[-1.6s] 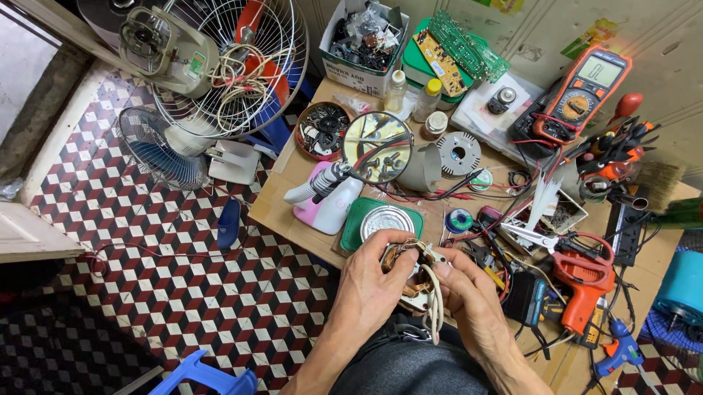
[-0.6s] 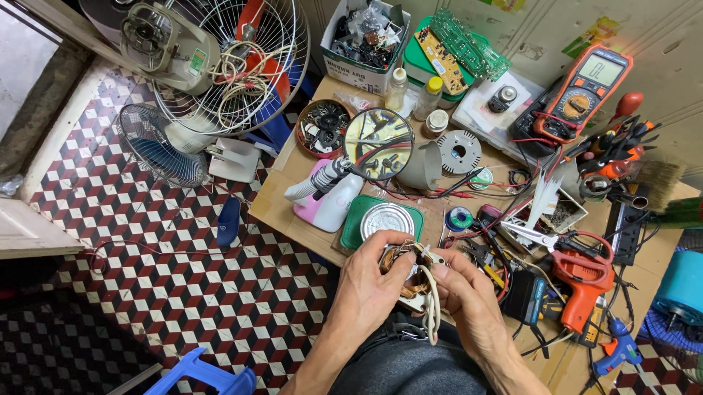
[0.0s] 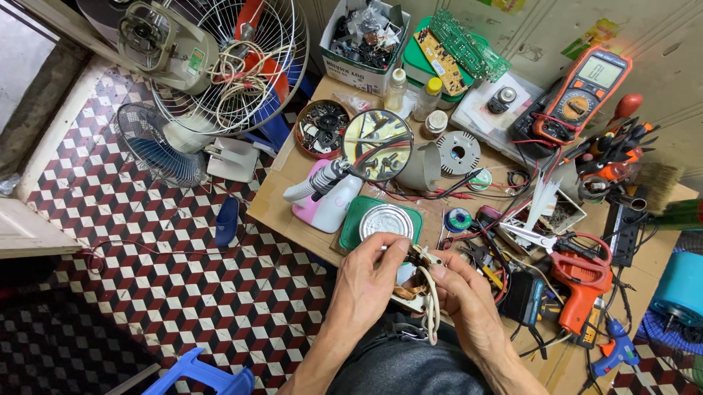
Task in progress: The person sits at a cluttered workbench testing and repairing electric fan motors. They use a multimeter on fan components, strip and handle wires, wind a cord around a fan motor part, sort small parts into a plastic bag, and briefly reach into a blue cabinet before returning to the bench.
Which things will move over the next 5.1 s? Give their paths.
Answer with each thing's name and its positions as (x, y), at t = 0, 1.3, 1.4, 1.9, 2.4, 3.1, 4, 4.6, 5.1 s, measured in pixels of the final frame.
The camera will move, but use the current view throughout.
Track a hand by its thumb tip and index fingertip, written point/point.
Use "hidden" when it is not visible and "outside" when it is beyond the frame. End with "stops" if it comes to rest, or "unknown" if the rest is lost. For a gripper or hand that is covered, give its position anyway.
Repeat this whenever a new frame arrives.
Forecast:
copper-wound fan motor stator with white cord: (411, 281) (452, 272) (453, 275) (466, 291) (435, 254) (388, 234) (393, 231) (385, 233) (385, 233)
left hand: (403, 245)/(406, 245) (444, 295)/(451, 284) (441, 296)/(448, 286) (456, 302)/(463, 305) (398, 269)/(413, 266) (368, 263)/(370, 263) (367, 259)/(370, 258) (553, 276)/(567, 267) (491, 248)/(525, 257)
right hand: (438, 268)/(423, 257) (481, 251)/(424, 239) (481, 250)/(427, 237) (496, 264)/(444, 252) (414, 270)/(444, 224) (380, 266)/(390, 195) (400, 260)/(419, 212) (546, 269)/(540, 237) (502, 306)/(513, 252)

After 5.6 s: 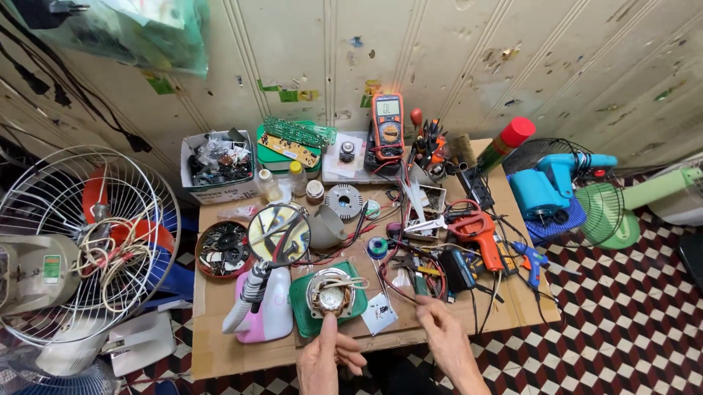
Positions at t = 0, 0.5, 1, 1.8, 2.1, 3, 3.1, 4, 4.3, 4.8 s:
left hand: (329, 323)/(355, 343) (301, 331)/(313, 321) (355, 311)/(309, 268) (333, 323)/(316, 286) (338, 321)/(298, 275) (341, 320)/(307, 275) (340, 320)/(304, 279) (377, 341)/(379, 325) (391, 337)/(398, 346) (495, 308)/(484, 316)
right hand: (424, 311)/(417, 310) (389, 326)/(399, 301) (374, 314)/(380, 289) (368, 306)/(373, 279) (359, 301)/(361, 288) (383, 323)/(388, 301) (400, 330)/(401, 323) (395, 340)/(393, 320) (433, 331)/(429, 339) (592, 340)/(581, 335)

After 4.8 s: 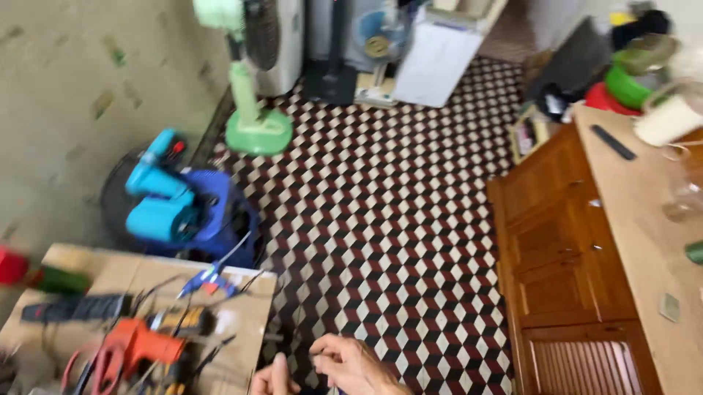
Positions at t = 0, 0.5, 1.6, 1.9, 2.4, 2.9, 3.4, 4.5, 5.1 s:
clear plastic bag: hidden hidden hidden hidden hidden hidden (571, 179) (574, 96) (625, 167)
left hand: (281, 362)/(285, 374) (395, 261)/(401, 266) (449, 127)/(451, 133) (458, 121)/(459, 130) (491, 140)/(487, 148) (582, 138)/(557, 144) (625, 145)/(620, 151) (566, 62)/(558, 69) (642, 136)/(620, 149)
right hand: (321, 360)/(317, 349) (440, 256)/(437, 253) (461, 120)/(451, 124) (474, 122)/(466, 125) (509, 171)/(506, 175) (573, 186)/(572, 190) (566, 192)/(570, 191) (594, 132)/(593, 134) (638, 203)/(626, 230)

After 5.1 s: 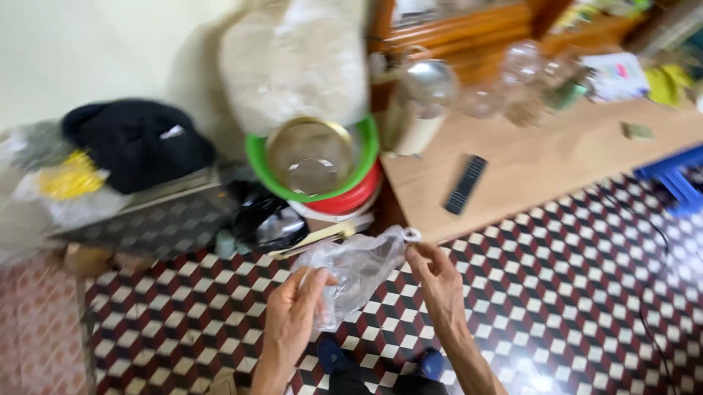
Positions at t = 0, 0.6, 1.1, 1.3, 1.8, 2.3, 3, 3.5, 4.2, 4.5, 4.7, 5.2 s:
clear plastic bag: (351, 272) (496, 206) (605, 215) (611, 239) outside outside outside outside outside outside outside outside
left hand: (315, 274)/(331, 289) (468, 216)/(466, 221) (551, 228)/(551, 233) (575, 224)/(567, 234) outside outside outside outside outside outside outside outside
right hand: (409, 253)/(418, 245) (498, 242)/(508, 238) (535, 288)/(535, 287) (608, 307)/(600, 295) outside outside outside outside outside outside outside outside

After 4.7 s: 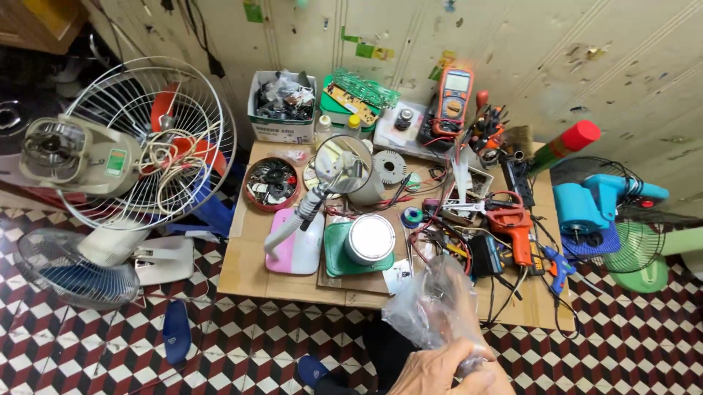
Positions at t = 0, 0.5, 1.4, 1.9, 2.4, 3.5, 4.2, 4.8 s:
copper-wound fan motor stator with white cord: (439, 285) (420, 237) hidden hidden hidden hidden hidden hidden
clear plastic bag: (434, 309) (423, 258) (412, 282) stops
grey plastic fan motor cover: (364, 184) (364, 184) (367, 179) (396, 167) (423, 164) (338, 129) (165, 126) (178, 116)
left hand: (483, 371)/(482, 355) (460, 301)/(454, 299) (349, 272)/(348, 268) (400, 247)/(398, 246) (421, 243)/(418, 241) (320, 162)/(306, 148) (159, 141)/(160, 137) (274, 192)/(281, 193)
right hand: (452, 281)/(445, 271) (407, 236)/(407, 232) (380, 201)/(383, 191) (403, 196)/(399, 184) (426, 196)/(424, 184) (361, 175)/(349, 147) (244, 256)/(244, 239) (255, 266)/(265, 260)

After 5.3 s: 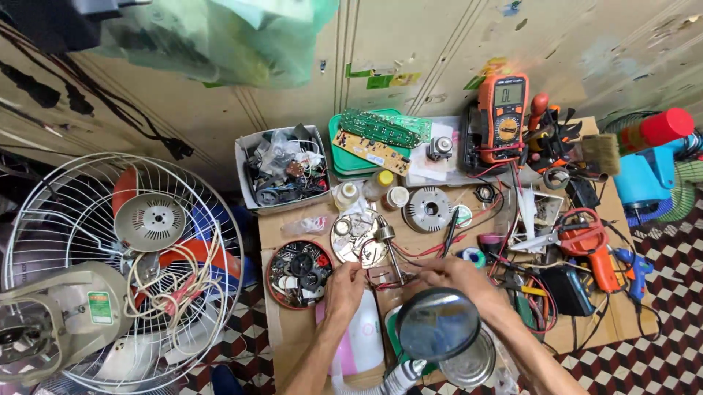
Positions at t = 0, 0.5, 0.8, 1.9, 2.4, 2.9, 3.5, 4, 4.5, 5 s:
clear plastic bag: (503, 362) (503, 362) (503, 362) (503, 362) (503, 362) (503, 362) (485, 313) (509, 316) (503, 319) (495, 314)
metal fan rotor with shaft: (384, 235) (384, 231) (406, 227) (447, 236) (480, 239) (521, 359) (525, 324) (517, 297) (518, 311) (501, 333)
left hand: (361, 270)/(357, 266) (357, 264)/(354, 261) (359, 260)/(355, 254) (357, 224)/(342, 209) (353, 238)/(334, 214) unknown
right hand: (424, 275)/(424, 273) (393, 261)/(398, 264) (424, 254)/(420, 251) (460, 260)/(458, 255) (496, 270)/(495, 265) outside (535, 362)/(542, 380) (530, 332)/(540, 348) (552, 336)/(565, 351) (527, 344)/(529, 339)

